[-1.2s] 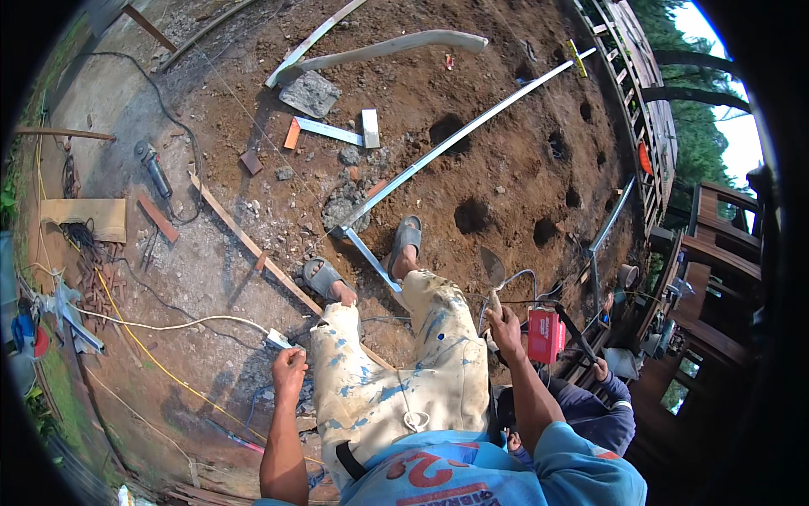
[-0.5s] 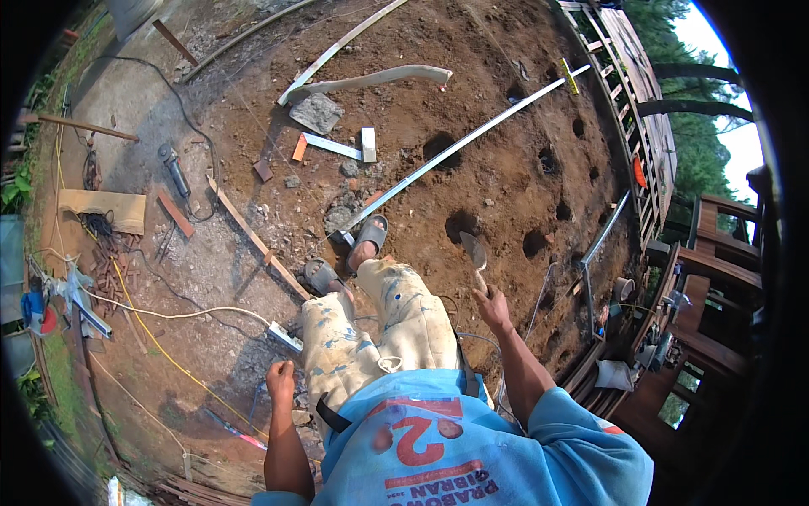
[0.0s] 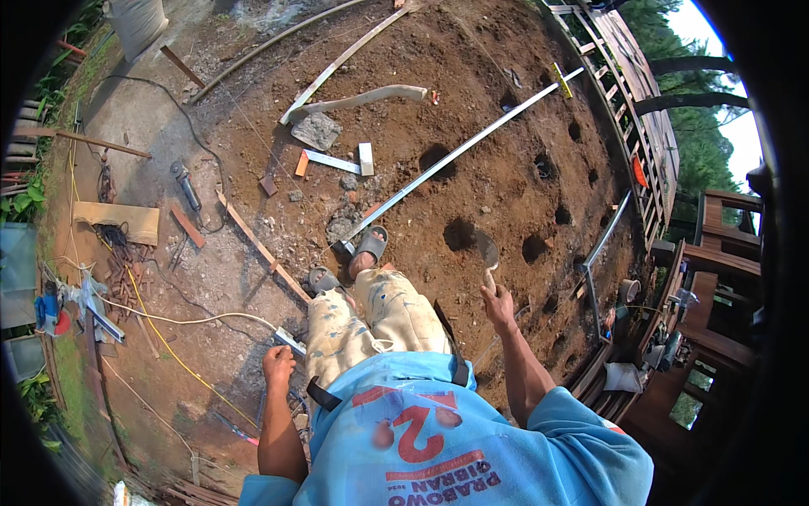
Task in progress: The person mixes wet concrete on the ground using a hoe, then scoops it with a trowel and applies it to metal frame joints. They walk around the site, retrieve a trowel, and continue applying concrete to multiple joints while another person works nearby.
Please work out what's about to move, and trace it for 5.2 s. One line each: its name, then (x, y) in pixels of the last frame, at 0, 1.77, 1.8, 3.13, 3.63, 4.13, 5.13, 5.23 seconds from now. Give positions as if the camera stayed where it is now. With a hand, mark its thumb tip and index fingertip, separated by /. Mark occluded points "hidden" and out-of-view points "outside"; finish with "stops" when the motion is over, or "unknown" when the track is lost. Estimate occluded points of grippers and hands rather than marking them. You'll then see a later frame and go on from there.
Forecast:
trowel with wooden handle: (488, 258) (448, 84) (445, 82) (331, 81) (332, 190) (332, 226) (332, 187) (337, 187)
hoe with long wooden handle: (348, 101) (353, 108) (349, 105) (451, 178) (461, 233) (453, 237) (439, 243) (439, 243)
welded metal frame: (422, 178) (422, 178) (422, 178) (422, 178) (422, 178) (422, 178) (378, 218) (377, 218)
left hand: (287, 347)/(288, 350) (384, 109)/(393, 120) (384, 105)/(393, 115) (512, 129)/(502, 139) (526, 223)/(527, 236) unknown
right hand: (481, 288)/(485, 293) (462, 84)/(468, 94) (459, 80)/(466, 90) (362, 57)/(349, 56) (337, 165)/(333, 175) (329, 210)/(328, 213) (332, 169)/(325, 177) (340, 184)/(333, 192)

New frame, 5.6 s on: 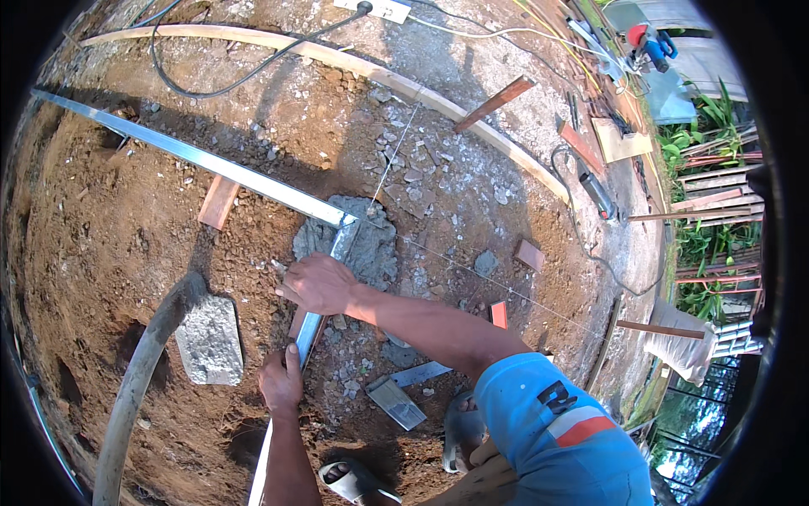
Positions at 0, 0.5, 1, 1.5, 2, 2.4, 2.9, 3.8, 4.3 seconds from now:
trowel with wooden handle: (408, 320) (404, 317) (404, 317) (404, 317) (401, 313) (462, 329) (473, 345) stops
welded metal frame: (311, 326) (328, 344) (317, 323) (282, 299) (281, 310) (298, 296) (306, 296) (276, 299) (272, 299)
left hand: (292, 345)/(287, 360) (304, 352)/(293, 361) (297, 341)/(289, 355) (277, 331)/(267, 337) (304, 350)/(275, 336) (312, 335)/(287, 321) (306, 332)/(291, 315) (265, 404)/(259, 398) (265, 403)/(258, 395)
right hand: (276, 290)/(298, 288) (285, 286)/(303, 286) (276, 280)/(294, 278) (430, 338)/(433, 328) (442, 353)/(447, 333) (480, 371)/(488, 355) (485, 341)/(491, 330) (435, 399)/(432, 392) (428, 401)/(425, 394)

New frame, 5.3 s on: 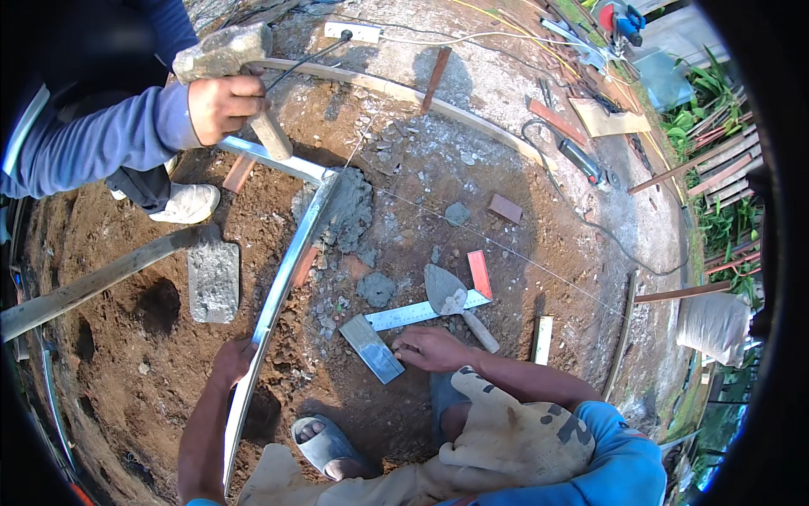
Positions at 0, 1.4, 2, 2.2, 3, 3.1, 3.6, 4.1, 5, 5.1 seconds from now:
right hand: (398, 349)/(397, 340) (409, 293)/(393, 259) (409, 324)/(393, 295) (409, 327)/(392, 299) (412, 337)/(404, 319) (412, 339)/(405, 321) (414, 339)/(407, 321) (417, 341)/(413, 325) (384, 282)/(369, 246) (395, 308)/(387, 275)

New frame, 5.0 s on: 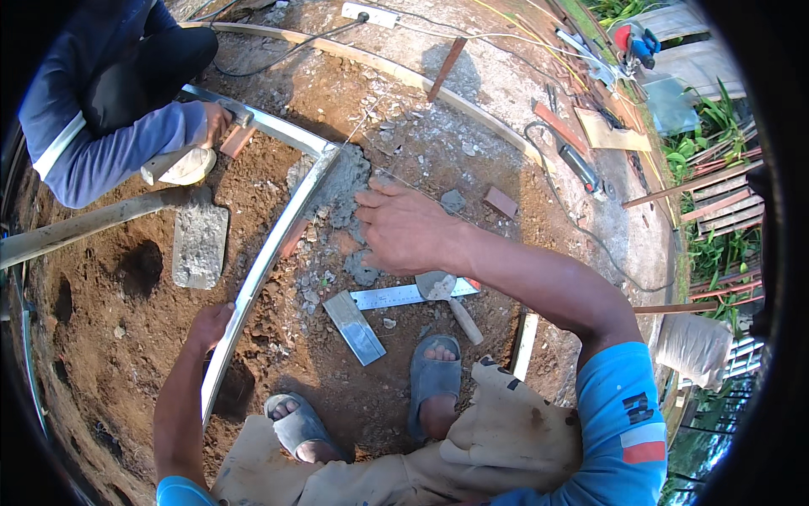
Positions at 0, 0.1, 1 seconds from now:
left hand: (234, 305)/(233, 313) (237, 303)/(233, 307) (259, 296)/(247, 289)
right hand: (377, 255)/(364, 218) (385, 283)/(379, 250) (394, 318)/(389, 299)

